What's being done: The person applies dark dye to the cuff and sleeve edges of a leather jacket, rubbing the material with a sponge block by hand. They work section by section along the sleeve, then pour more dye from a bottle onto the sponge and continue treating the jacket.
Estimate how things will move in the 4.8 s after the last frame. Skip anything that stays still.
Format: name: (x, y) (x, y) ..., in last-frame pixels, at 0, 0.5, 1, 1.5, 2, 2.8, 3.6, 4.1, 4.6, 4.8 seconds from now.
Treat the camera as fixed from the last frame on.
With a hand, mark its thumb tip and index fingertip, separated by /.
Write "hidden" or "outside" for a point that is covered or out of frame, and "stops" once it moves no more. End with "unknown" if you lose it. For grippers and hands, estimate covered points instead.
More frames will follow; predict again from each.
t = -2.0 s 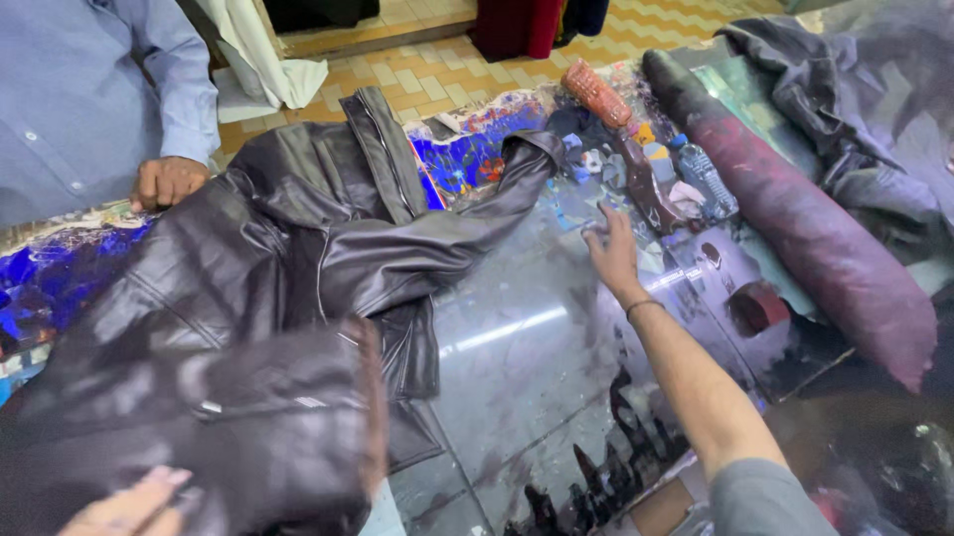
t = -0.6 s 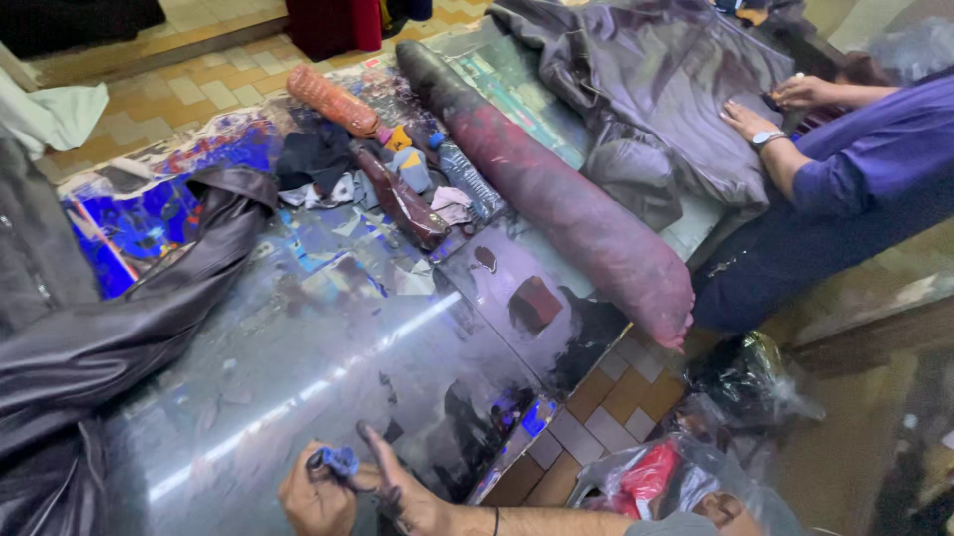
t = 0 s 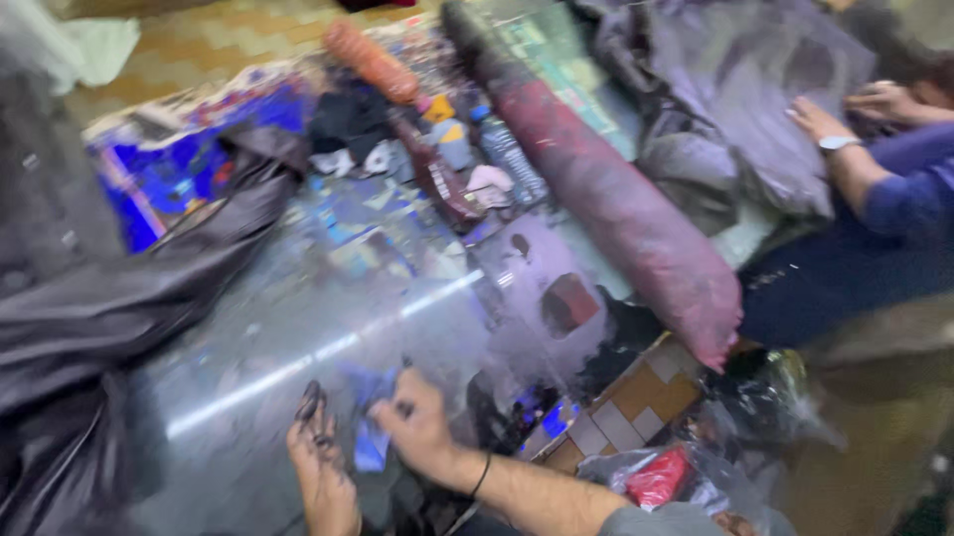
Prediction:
dark leather jacket: (75, 342) (75, 342) outside outside outside outside outside outside outside outside
small blue rag: (370, 421) (373, 214) (346, 224) stops
left hand: (324, 442)/(306, 406) outside outside outside outside outside outside outside outside outside
right hand: (378, 405)/(401, 414) (382, 203)/(392, 203) (322, 438)/(305, 396) (244, 523)/(213, 509) (158, 530)/(157, 508) outside outside outside outside outside

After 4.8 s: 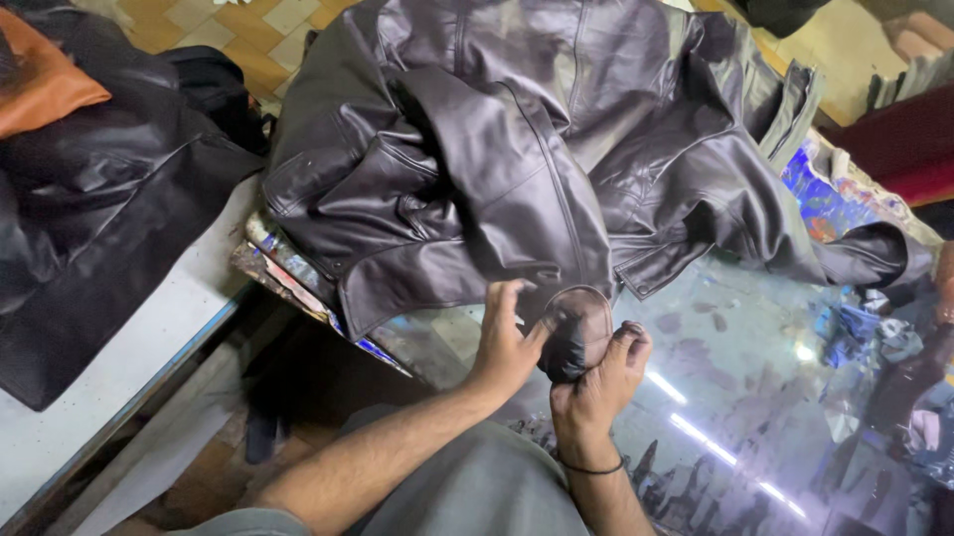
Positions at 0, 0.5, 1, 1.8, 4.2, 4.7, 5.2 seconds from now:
dark leather jacket: (537, 149) (526, 147) (526, 158) (507, 181) (541, 194) (508, 176) (515, 155)
dark sponge block: outside outside outside outside hidden (615, 437) (601, 460)
left hand: (551, 314)/(525, 285) (545, 309)/(558, 308) (551, 313)/(551, 321) (505, 366)/(492, 332) (531, 353)/(539, 335) (538, 390)/(543, 377) (518, 400)/(551, 373)
right hand: (626, 331)/(619, 326) (638, 295)/(601, 298) (630, 326)/(599, 306) (631, 375)/(653, 364) unknown

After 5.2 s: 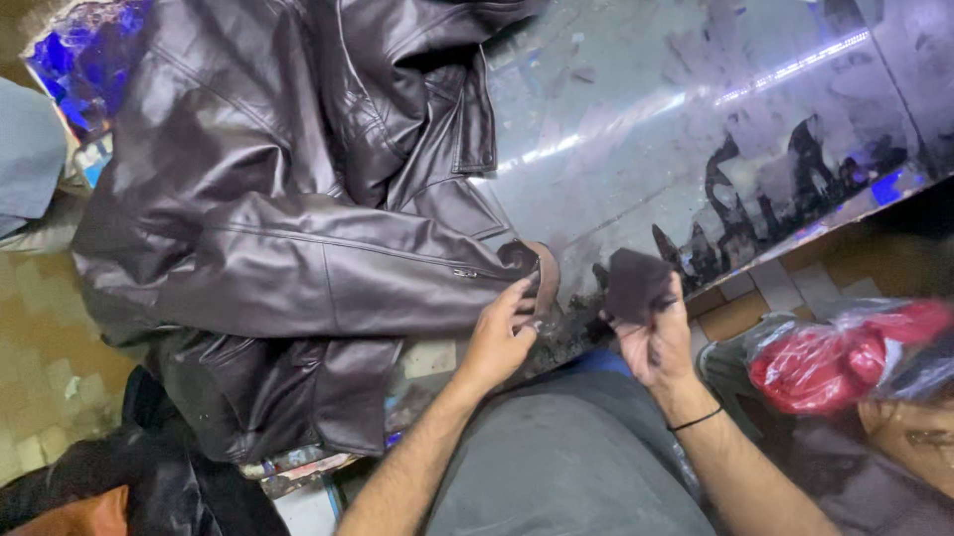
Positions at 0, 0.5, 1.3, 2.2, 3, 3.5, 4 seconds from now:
dark leather jacket: (291, 208) (319, 158) (320, 157) (311, 158) (308, 164) (307, 165) (294, 206)
dark sponge block: (638, 286) (581, 200) (577, 201) (544, 218) (541, 249) (542, 309) (586, 297)
left hand: (532, 328)/(531, 279) (488, 312)/(502, 249) (452, 285)/(487, 236) (435, 281)/(480, 233) (422, 261)/(473, 212) (434, 272)/(473, 227) (505, 328)/(486, 301)
right hand: (652, 291)/(644, 260) (548, 237)/(530, 222) (546, 242)/(537, 223) (536, 255)/(516, 241) (538, 283)/(515, 268) (550, 329)/(531, 319) (619, 299)/(605, 284)

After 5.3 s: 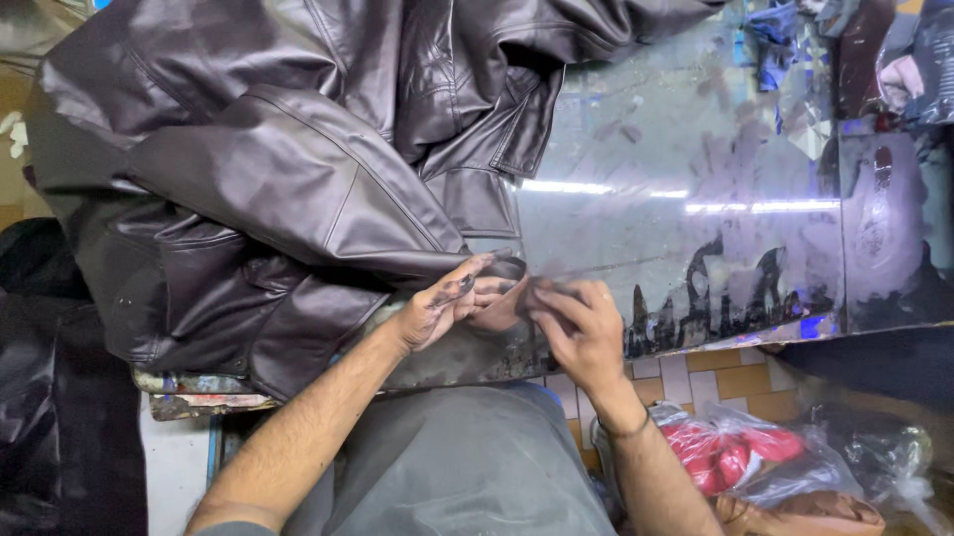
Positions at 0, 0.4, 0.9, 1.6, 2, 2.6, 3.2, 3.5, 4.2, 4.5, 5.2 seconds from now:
dark leather jacket: (313, 156) (310, 167) (322, 180) (323, 189) (323, 188) (317, 183) (302, 147) (299, 157) (322, 190) stops
dark sponge block: (546, 299) (565, 271) (558, 264) (535, 290) (617, 248) (608, 346) (582, 313) (588, 239) (522, 272) (529, 262) (588, 221)
left hand: (461, 279)/(495, 257) (450, 262)/(508, 244) (452, 233)/(518, 232) (457, 220)/(526, 219) (474, 277)/(496, 252) (472, 343)/(498, 288) (464, 195)/(509, 183) (450, 210)/(514, 199) (454, 207)/(516, 200) (454, 202)/(521, 192) (495, 247)/(523, 219)
right hand: (555, 306)/(561, 290) (549, 284)/(552, 273) (567, 291)/(545, 283) (557, 303)/(533, 297) (617, 269)/(619, 256) (638, 351)/(630, 334) (603, 322)/(594, 285) (592, 259)/(600, 242) (557, 268)/(533, 271) (559, 261)/(535, 258) (589, 236)/(593, 213)

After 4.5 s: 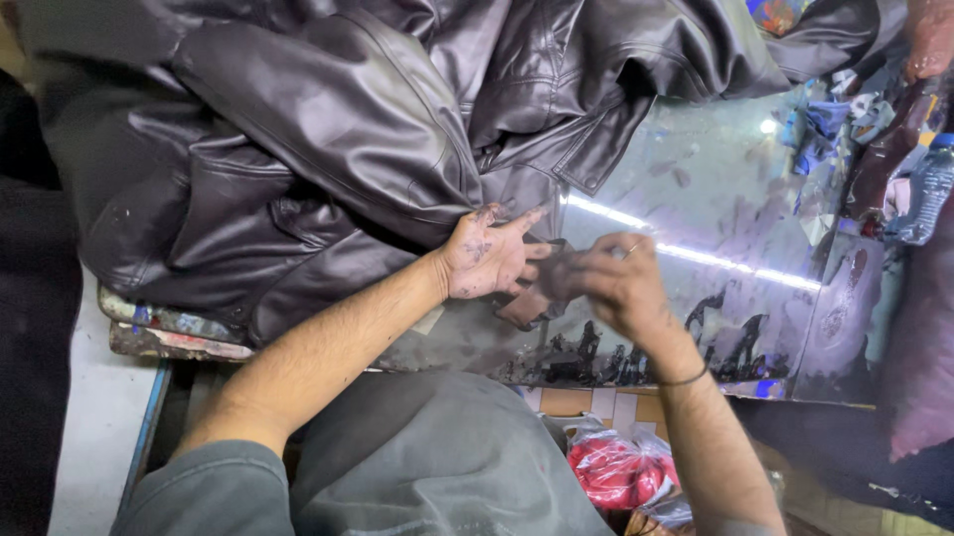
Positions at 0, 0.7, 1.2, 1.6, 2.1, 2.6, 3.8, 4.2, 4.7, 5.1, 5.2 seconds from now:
dark leather jacket: (365, 141) (361, 141) (364, 142) (367, 142) (365, 148) (372, 142) (374, 142) (374, 143) (372, 145) (377, 131) (378, 126)
dark sponge block: (563, 275) (637, 254) (594, 262) (556, 324) (558, 315) (561, 292) (580, 257) (568, 273) (599, 236) (669, 210) (684, 238)
left hand: (505, 196)/(566, 203) (531, 251)/(556, 229) (516, 205)/(570, 205) (518, 198)/(571, 192) (520, 195)/(572, 189) (523, 192)/(571, 187) (523, 189)/(569, 186) (523, 191)/(569, 186) (510, 194)/(556, 187) (507, 189)/(552, 181) (511, 204)/(545, 186)
right hand: (591, 282)/(572, 275) (632, 268)/(645, 248) (586, 272)/(587, 257) (554, 333)/(542, 317) (558, 338)/(545, 315) (564, 300)/(546, 285) (574, 265)/(574, 254) (573, 274)/(566, 261) (591, 240)/(593, 224) (655, 217)/(671, 203) (677, 246)/(694, 233)

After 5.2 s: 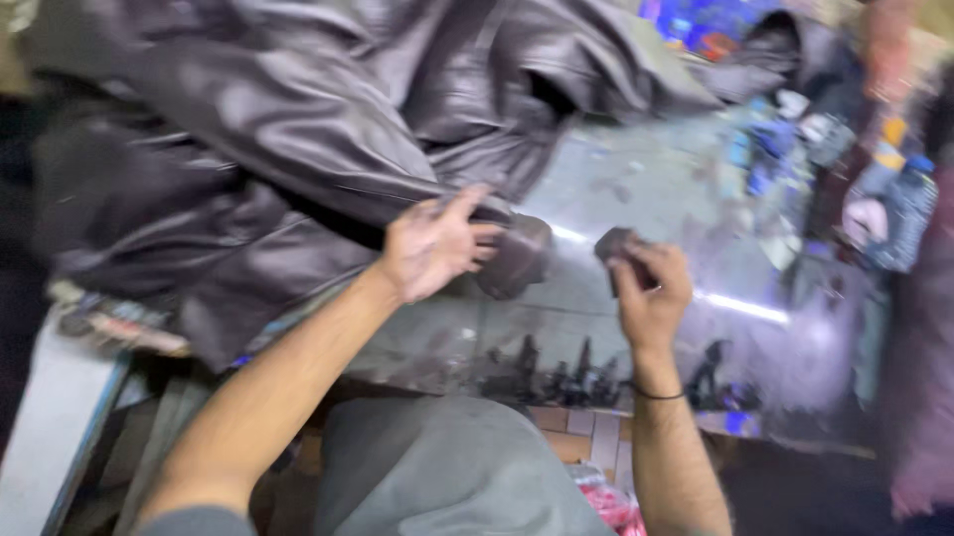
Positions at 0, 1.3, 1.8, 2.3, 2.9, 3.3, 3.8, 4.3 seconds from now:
dark leather jacket: (306, 134) (340, 160) (348, 110) (325, 133) (316, 153) (310, 163) (315, 160) (303, 160)
dark sponge block: (622, 252) hidden hidden hidden (472, 338) (472, 327) (470, 318) (470, 331)
left hand: (436, 210)/(481, 198) (364, 356)/(352, 304) (449, 255)/(441, 242) (409, 323)/(400, 292) (361, 354)/(375, 315) (353, 355)/(380, 314) (364, 354)/(394, 307) (363, 331)/(399, 301)

